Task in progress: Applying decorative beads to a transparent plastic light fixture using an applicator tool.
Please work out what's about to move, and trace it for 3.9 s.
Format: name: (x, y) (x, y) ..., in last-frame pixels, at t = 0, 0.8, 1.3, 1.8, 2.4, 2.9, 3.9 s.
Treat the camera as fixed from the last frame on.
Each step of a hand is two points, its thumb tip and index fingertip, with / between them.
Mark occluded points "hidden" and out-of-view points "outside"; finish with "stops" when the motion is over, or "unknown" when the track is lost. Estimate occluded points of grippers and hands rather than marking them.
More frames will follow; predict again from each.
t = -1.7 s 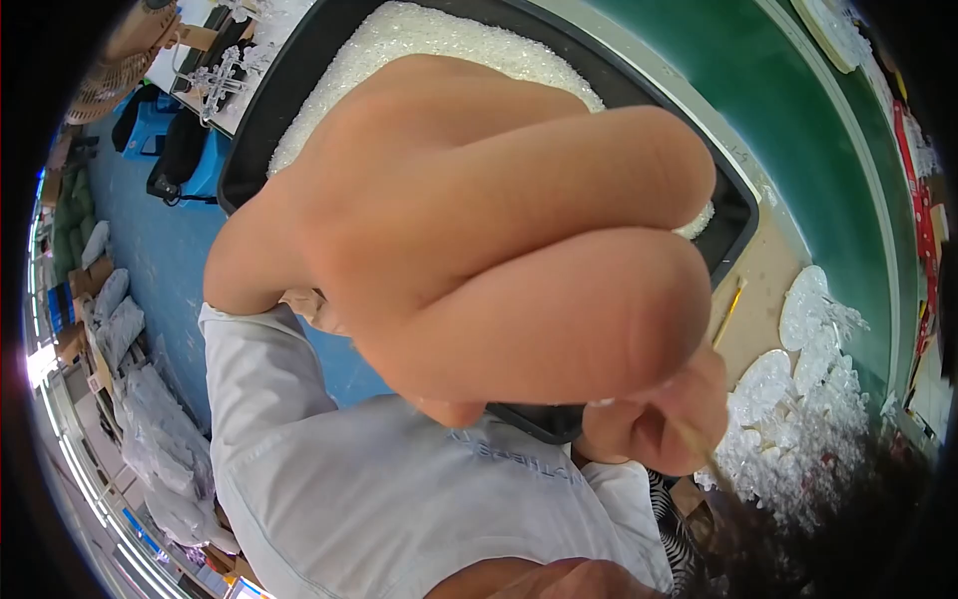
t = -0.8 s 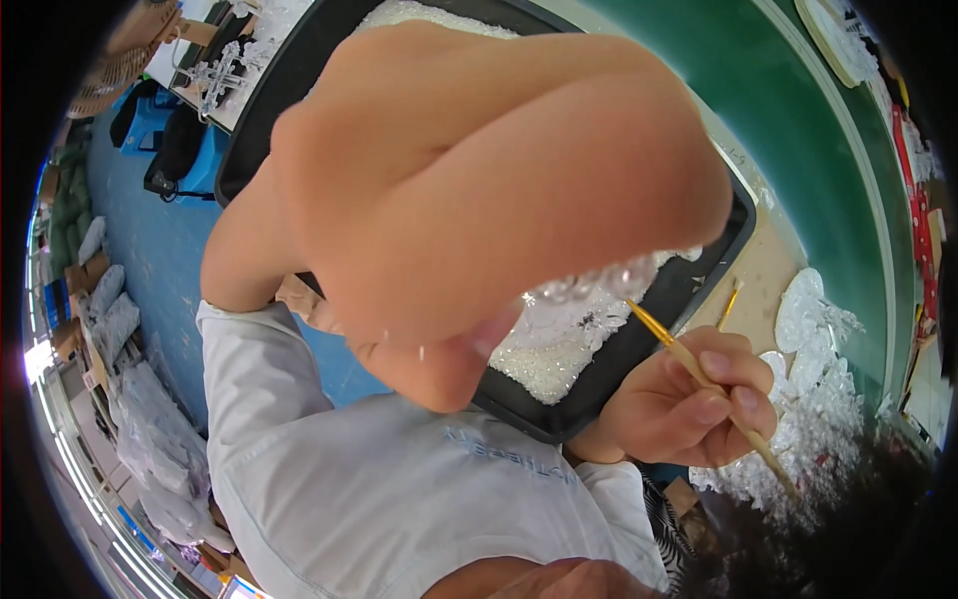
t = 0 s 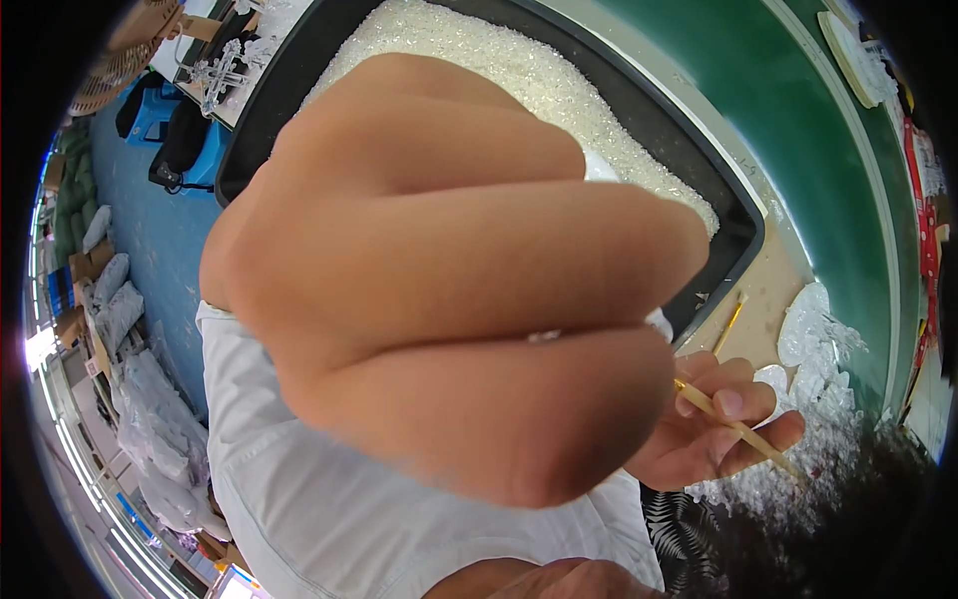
wooden-handled applicator brush: (730, 422) (784, 441) (674, 438) (639, 465) (648, 468) (660, 454) (667, 454)
clear plastic ornament with oval base: (602, 169) (658, 318) (697, 251) (664, 252) (650, 269) (651, 276) (647, 258)
left hand: (578, 395)/(612, 335) (652, 385)/(694, 383) (567, 231)/(750, 199) (566, 314)/(741, 362) (492, 308)/(635, 419) (499, 329)/(658, 436) (506, 258)/(631, 223)
right hand: (713, 434)/(808, 426) (777, 447)/(821, 407) (680, 496)/(685, 443) (589, 409)/(618, 398) (582, 415)/(624, 397) (607, 384)/(622, 367) (620, 399)/(631, 368)

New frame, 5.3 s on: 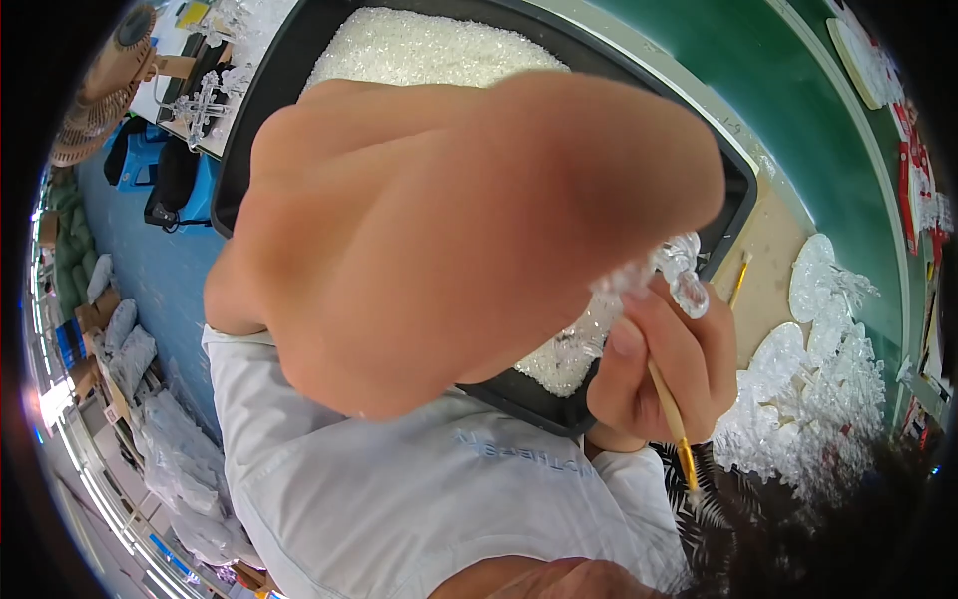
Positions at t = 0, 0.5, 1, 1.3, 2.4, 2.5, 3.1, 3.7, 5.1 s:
wooden-handled applicator brush: (668, 404) (668, 417) (662, 425) (666, 415) (673, 425) (656, 411) (652, 403) (666, 438) (676, 399)
clear plastic ornament with oval base: (647, 276) (632, 289) (669, 306) (647, 284) (655, 285) (626, 289) (634, 226) (649, 215) (621, 203)
left hand: (509, 211)/(544, 144) (530, 234)/(607, 182) (505, 241)/(591, 206) (519, 223)/(597, 170) (457, 233)/(463, 217) (475, 237)/(509, 204) (490, 214)/(679, 147) (522, 228)/(724, 198) (368, 207)/(466, 138)
right hand: (629, 326)/(636, 293) (637, 357)/(641, 310) (627, 353)/(643, 313) (628, 347)/(634, 303) (639, 358)/(657, 330) (627, 351)/(641, 321) (632, 382)/(636, 343) (628, 374)/(633, 340) (656, 392)/(689, 360)

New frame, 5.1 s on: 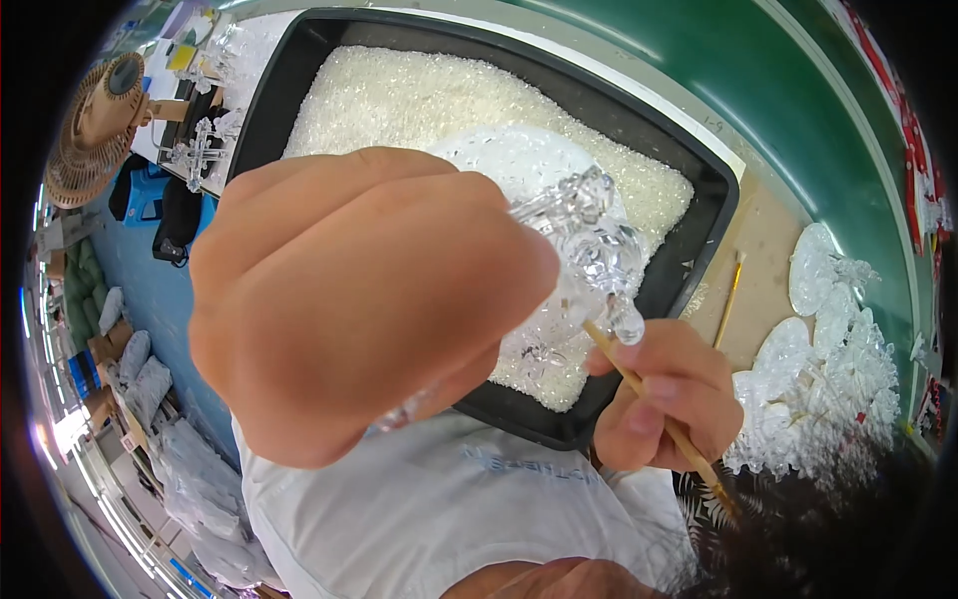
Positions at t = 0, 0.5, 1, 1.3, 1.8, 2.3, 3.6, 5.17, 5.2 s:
wooden-handled applicator brush: (660, 415) (647, 423) (647, 426) (647, 426) (654, 424) (654, 430) (657, 446) (716, 375) (718, 379)
clear plastic ornament with oval base: (573, 240) (587, 245) (592, 245) (609, 255) (572, 243) (523, 245) (565, 228) (555, 286) (561, 289)
left hand: (348, 260)/(413, 204) (350, 254)/(411, 203) (329, 285)/(376, 247) (362, 244)/(417, 196) (353, 340)/(404, 328) (268, 410)/(289, 426) (287, 382)/(307, 379) (446, 274)/(521, 257) (423, 279)/(493, 264)
right hand: (641, 408)/(671, 376) (630, 404)/(638, 389) (628, 413)/(635, 395) (635, 414)/(638, 394) (648, 408)/(650, 395) (640, 400)/(653, 395) (592, 406)/(630, 367) (681, 363)/(695, 322) (683, 362)/(696, 319)

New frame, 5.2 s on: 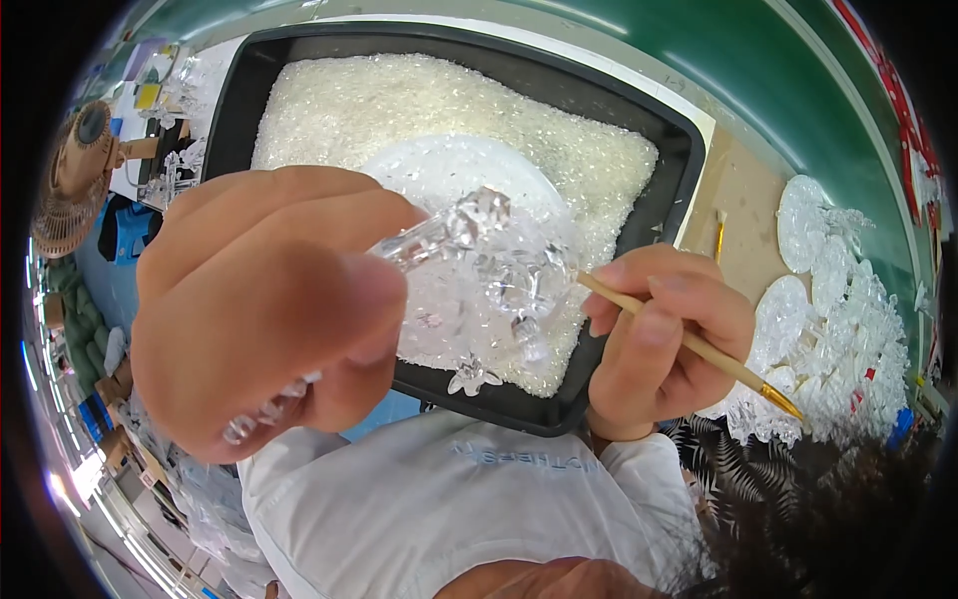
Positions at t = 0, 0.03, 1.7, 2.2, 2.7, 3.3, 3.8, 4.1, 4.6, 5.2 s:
wooden-handled applicator brush: (690, 341) (693, 346) (669, 360) (660, 369) (631, 368) (651, 373) (657, 385) (657, 386) (624, 382) (686, 391)
clear plastic ornament with oval base: (479, 262) (485, 264) (464, 304) (457, 319) (462, 318) (461, 321) (467, 322) (470, 321) (467, 325) (468, 272)
left hand: (373, 265)/(427, 236) (350, 273)/(396, 247) (352, 480)/(343, 449) (376, 528)/(408, 485) (404, 551)/(434, 511) (414, 545)/(440, 498) (371, 539)/(380, 486) (342, 533)/(343, 480) (360, 531)/(359, 470) (344, 393)/(289, 336)
right hand: (646, 332)/(660, 285) (649, 330)/(661, 282) (648, 361)/(663, 331) (632, 368)/(642, 351) (618, 375)/(624, 351) (619, 386)/(635, 351) (633, 390)/(654, 362) (631, 384)/(657, 366) (598, 393)/(625, 362) (680, 430)/(713, 376)

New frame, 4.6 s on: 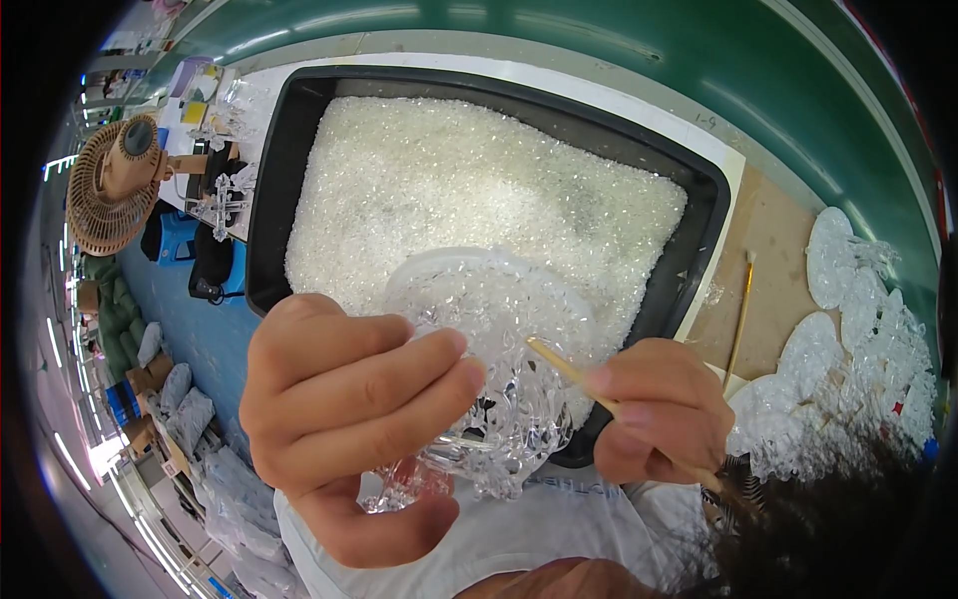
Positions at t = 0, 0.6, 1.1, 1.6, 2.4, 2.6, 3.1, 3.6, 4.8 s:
wooden-handled applicator brush: (636, 421) (693, 431) (642, 438) (644, 440) (647, 405) (716, 408) (614, 385) (613, 429) (650, 392)
clear plastic ornament with oval base: (497, 367) (464, 318) (443, 336) (428, 337) (489, 354) (503, 302) (562, 173) (563, 142) (783, 79)
left hand: (389, 533)/(396, 482) (390, 419)/(351, 379) (328, 448)/(318, 467) (310, 459)/(298, 476) (446, 432)/(467, 497) (462, 372)/(485, 366) (363, 156)/(343, 93) (375, 92)/(378, 61) (209, 122)/(204, 114)
right hand: (613, 429)/(638, 403) (685, 467)/(719, 419) (599, 484)/(644, 449) (603, 502)/(648, 447) (609, 427)/(652, 414) (676, 476)/(709, 454) (612, 413)/(619, 409) (602, 435)/(615, 430) (615, 367)/(619, 366)

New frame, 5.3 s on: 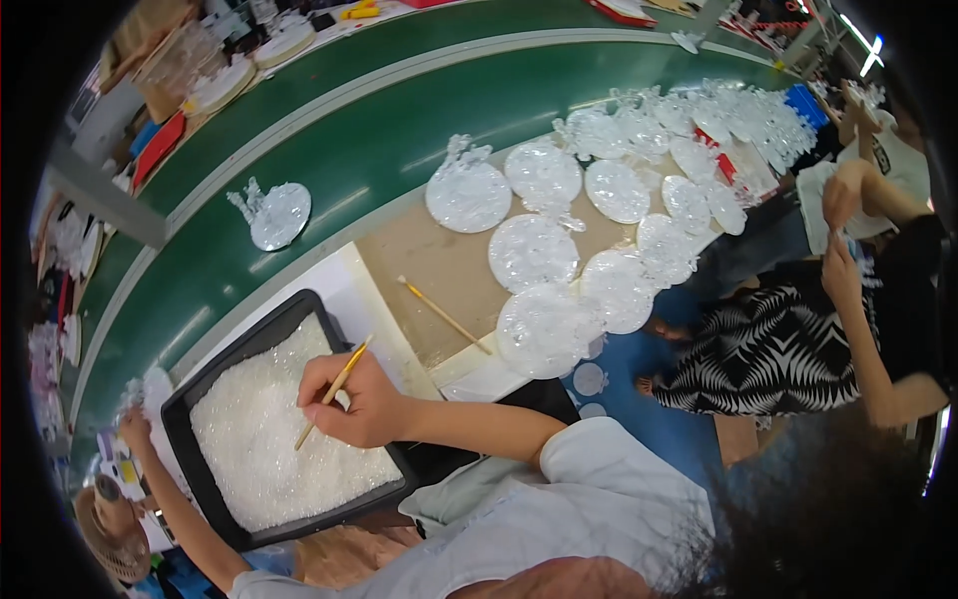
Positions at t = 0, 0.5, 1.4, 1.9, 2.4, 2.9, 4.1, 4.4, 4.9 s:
wooden-handled applicator brush: (334, 391) (367, 349) (344, 400) (337, 407) (339, 408) (330, 414) (331, 417) stops
clear plastic ornament with oval base: hidden (236, 374) (336, 434) (327, 436) (327, 438) (326, 438) (324, 443) (320, 444) (310, 446)
left hand: (142, 392)/(143, 398) (217, 419)/(206, 395) (276, 458)/(271, 447) (277, 455)/(269, 448) (279, 455)/(269, 447) (273, 453)/(271, 448) stops
right hand: (315, 401)/(315, 397) (359, 370)/(359, 343) (342, 424)/(355, 407) (338, 434)/(333, 416) (338, 445)/(330, 421) (330, 452)/(320, 422) (326, 457)/(318, 421) (321, 454)/(318, 421) (320, 446)/(313, 425)

